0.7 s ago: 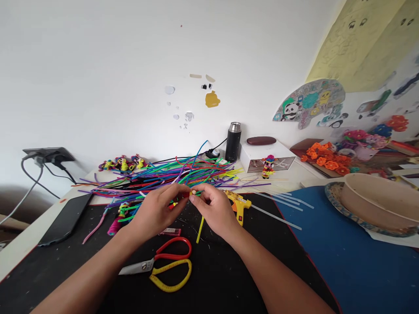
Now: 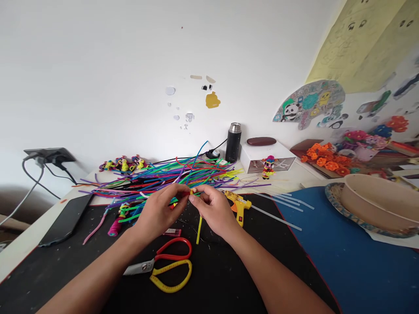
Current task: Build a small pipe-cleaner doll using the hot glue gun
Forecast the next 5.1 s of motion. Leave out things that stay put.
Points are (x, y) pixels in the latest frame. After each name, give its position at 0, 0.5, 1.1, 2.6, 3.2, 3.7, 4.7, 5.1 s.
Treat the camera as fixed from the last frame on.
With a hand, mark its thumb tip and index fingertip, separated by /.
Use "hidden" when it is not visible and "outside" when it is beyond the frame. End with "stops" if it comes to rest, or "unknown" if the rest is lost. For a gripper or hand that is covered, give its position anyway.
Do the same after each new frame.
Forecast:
yellow pipe cleaner: (200, 222) (201, 220) (198, 218) (198, 216) (199, 215) (197, 211) stops
right hand: (190, 196)/(190, 195) (190, 197)/(190, 195) (187, 198)/(188, 204) (189, 194)/(188, 201) (190, 193)/(190, 201) stops

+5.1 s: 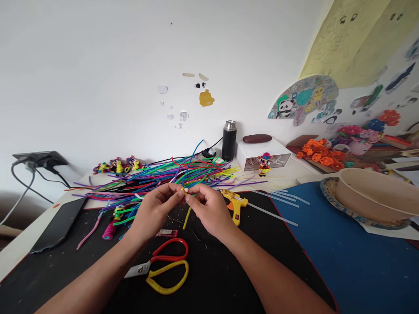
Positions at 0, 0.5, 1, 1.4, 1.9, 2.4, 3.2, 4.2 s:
scissors with red and yellow handles: (155, 266) (155, 266) (155, 266) (155, 266) (155, 266) (155, 266) (151, 269) (159, 304)
small pipe-cleaner doll: (181, 194) (181, 194) (180, 194) (178, 194) (175, 190) (165, 182) (134, 171) (137, 174)
yellow pipe cleaner: (189, 209) (190, 210) (189, 209) (187, 209) (189, 213) (174, 195) (154, 188) (150, 198)
left hand: (187, 191)/(184, 196) (186, 190)/(185, 194) (182, 193)/(182, 194) (184, 193)/(181, 193) (180, 189)/(178, 189) (169, 182)/(168, 182) (136, 169)/(141, 169) (139, 176)/(146, 176)
right hand: (185, 196)/(186, 199) (186, 195)/(187, 197) (185, 196)/(185, 198) (184, 196)/(184, 198) (182, 197)/(184, 201) (188, 194)/(188, 198) (160, 273)/(161, 258) outside/(164, 310)

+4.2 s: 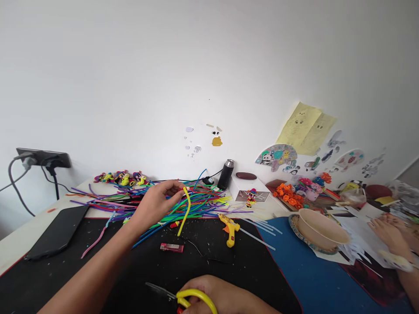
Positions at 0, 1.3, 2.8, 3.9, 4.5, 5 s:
scissors with red and yellow handles: (181, 301) (193, 267) (199, 242) (195, 237) stops
small pipe-cleaner doll: (182, 190) (174, 183) (190, 207) stops
yellow pipe cleaner: (189, 208) (188, 200) (200, 203) stops
left hand: (186, 191)/(185, 192) (176, 183)/(174, 182) (190, 206)/(196, 203) (187, 208)/(194, 204) stops
right hand: outside/(180, 311) (207, 258)/(178, 270) (210, 220)/(184, 233) (205, 212)/(182, 228) (204, 211)/(187, 229) (200, 214)/(186, 231)

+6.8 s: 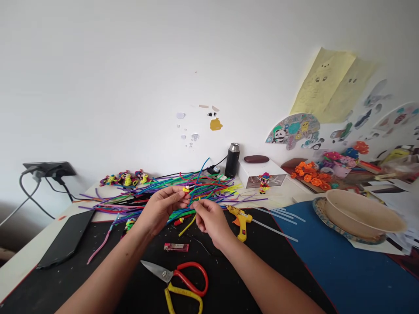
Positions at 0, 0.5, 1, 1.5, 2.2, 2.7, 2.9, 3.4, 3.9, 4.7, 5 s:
small pipe-cleaner doll: (185, 191) (197, 204) (198, 203) (198, 204) (199, 205) (199, 205) (200, 205) (201, 205) (200, 204) (197, 206) (198, 207)
left hand: (187, 193)/(185, 193) (201, 205)/(199, 203) (202, 205)/(201, 203) (203, 204)/(202, 202) (202, 204)/(201, 204) (204, 204)/(200, 206) (205, 204)/(201, 206) (205, 204)/(202, 207) (205, 204)/(203, 204) (202, 205)/(198, 204) (203, 206)/(199, 206)
right hand: (192, 200)/(192, 211) (204, 200)/(202, 207) stops

